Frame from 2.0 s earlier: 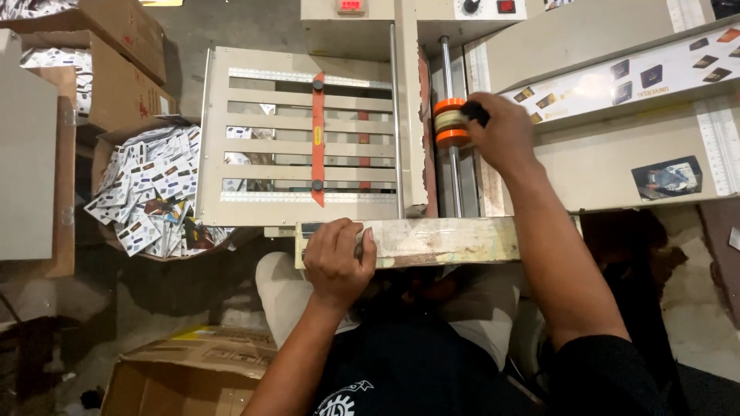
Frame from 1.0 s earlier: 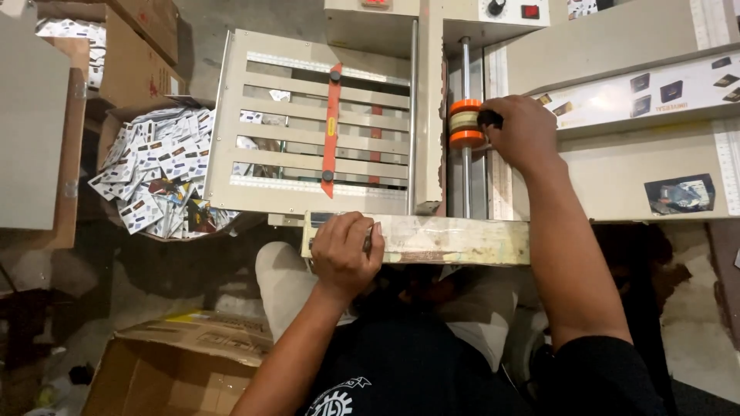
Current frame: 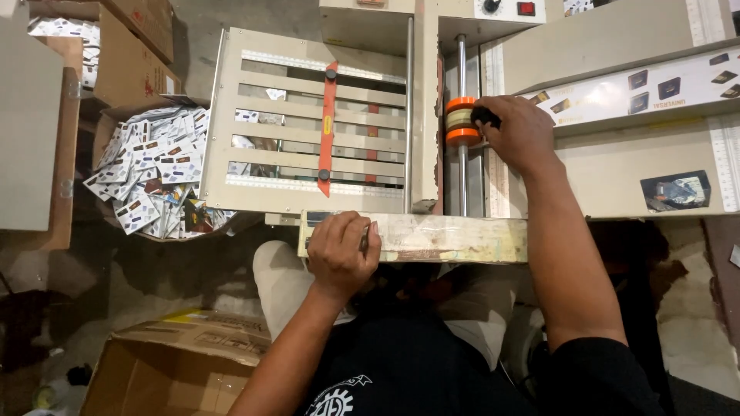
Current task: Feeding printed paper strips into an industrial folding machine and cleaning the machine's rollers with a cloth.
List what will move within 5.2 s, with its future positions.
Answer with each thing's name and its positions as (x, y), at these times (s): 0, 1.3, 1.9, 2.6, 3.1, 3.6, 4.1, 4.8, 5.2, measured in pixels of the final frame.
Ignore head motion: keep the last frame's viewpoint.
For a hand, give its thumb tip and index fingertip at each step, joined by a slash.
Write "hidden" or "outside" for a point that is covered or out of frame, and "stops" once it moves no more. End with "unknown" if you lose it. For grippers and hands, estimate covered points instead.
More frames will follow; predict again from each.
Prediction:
black cloth: (484, 117) (487, 119) (494, 112) (499, 107) (500, 106) (492, 111) (623, 84) (491, 111) (485, 118)
right hand: (488, 127)/(479, 105) (487, 127)/(480, 106) (492, 115)/(490, 92) (504, 109)/(501, 87) (505, 109)/(499, 86) (495, 117)/(492, 95) (628, 84)/(641, 63) (491, 118)/(488, 96) (485, 124)/(479, 103)

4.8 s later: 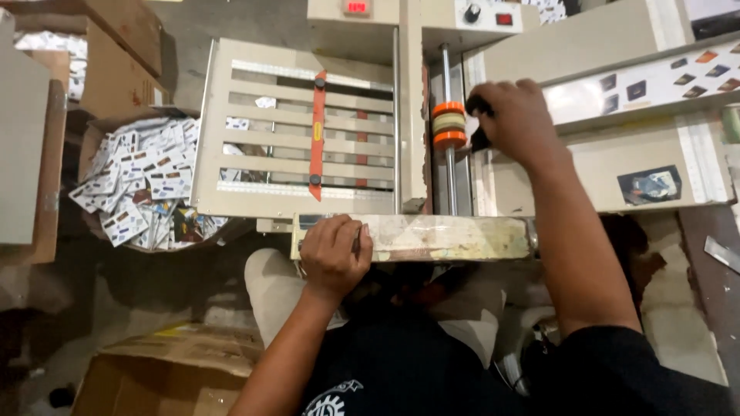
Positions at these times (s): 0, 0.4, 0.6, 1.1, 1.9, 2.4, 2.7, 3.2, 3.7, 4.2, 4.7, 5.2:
black cloth: (478, 112) (472, 119) (470, 121) (467, 123) (467, 121) (467, 122) (472, 118) (505, 106) (428, 243) (407, 258) (436, 269) (423, 268)
left hand: (366, 226)/(359, 223) (367, 223)/(359, 220) (367, 223)/(359, 220) (366, 223)/(360, 220) (367, 224)/(361, 221) (367, 224)/(361, 222) (368, 224)/(361, 221) (364, 224)/(359, 219) (410, 249)/(406, 236) (362, 252)/(363, 242) (403, 272)/(406, 268) (397, 262)/(394, 251)
right hand: (478, 119)/(474, 98) (472, 125)/(466, 106) (469, 129)/(462, 110) (465, 128)/(460, 108) (466, 127)/(462, 108) (467, 127)/(462, 107) (476, 120)/(474, 100) (507, 105)/(522, 71) (440, 246)/(439, 217) (467, 266)/(462, 246) (451, 258)/(454, 238) (437, 280)/(444, 244)

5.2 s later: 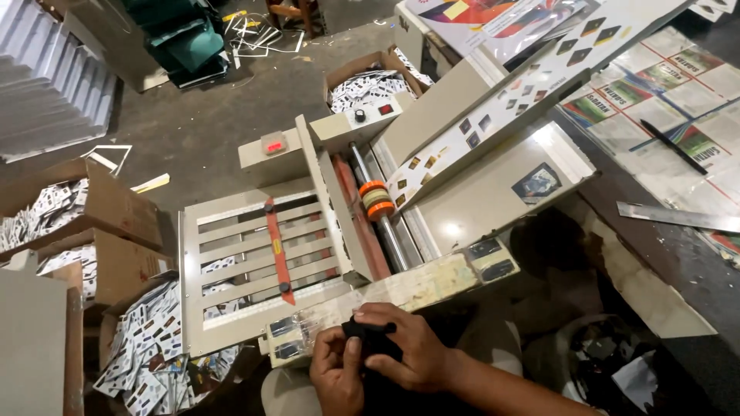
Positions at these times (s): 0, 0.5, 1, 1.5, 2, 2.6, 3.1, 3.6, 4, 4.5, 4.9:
black cloth: (370, 344) (383, 333) (372, 351) (378, 347) (388, 332) (381, 346) (381, 346) (383, 340) (369, 345) (374, 350) (375, 358)
left hand: (357, 346)/(353, 337) (373, 352)/(363, 339) (344, 353)/(346, 348) (352, 345)/(346, 334) (374, 349)/(368, 335) (364, 346)/(362, 341) (368, 347)/(349, 340) (366, 352)/(356, 342) (348, 334)/(342, 327) (355, 349)/(352, 329) (353, 352)/(350, 338)
right hand: (370, 353)/(362, 320) (388, 328)/(377, 310) (386, 347)/(373, 339) (393, 358)/(375, 338) (386, 331)/(385, 309) (382, 347)/(371, 325) (391, 351)/(383, 321) (388, 333)/(374, 321) (386, 323)/(369, 319) (378, 354)/(372, 304) (378, 367)/(373, 340)

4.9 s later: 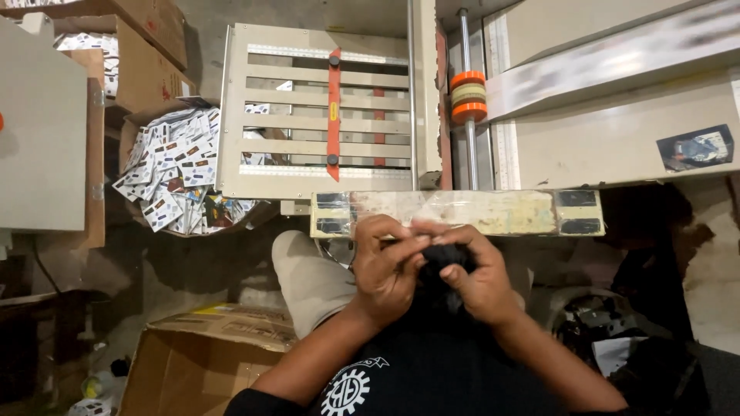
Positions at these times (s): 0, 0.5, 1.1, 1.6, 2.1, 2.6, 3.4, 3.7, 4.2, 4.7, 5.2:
black cloth: (442, 263) (436, 258) (440, 265) (443, 267) (513, 96) (481, 97) (482, 98) (482, 99) (481, 99) (516, 67) (491, 89)
left hand: (425, 250)/(423, 235) (424, 255)/(421, 240) (426, 260)/(422, 247) (425, 265)/(416, 259) (370, 216)/(368, 205) (376, 218)/(375, 209) stops
right hand: (440, 272)/(435, 244) (436, 261)/(429, 226) (431, 272)/(434, 245) (448, 276)/(446, 246) (504, 99)/(506, 77) (475, 102)/(476, 86) (475, 103)/(477, 86) (475, 102)/(477, 86) (474, 103)/(475, 86) (511, 71)/(508, 53) (497, 92)/(489, 79)

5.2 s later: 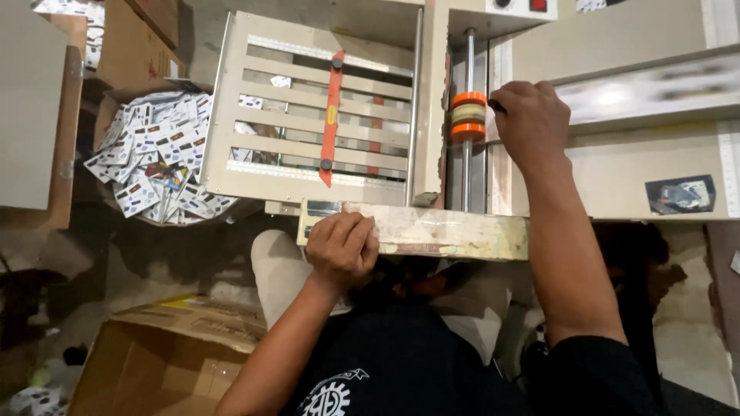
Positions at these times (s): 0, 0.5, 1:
black cloth: (497, 106) (490, 111) (509, 37)
right hand: (502, 110)/(497, 96) (490, 116)/(485, 100) (503, 38)/(500, 24)

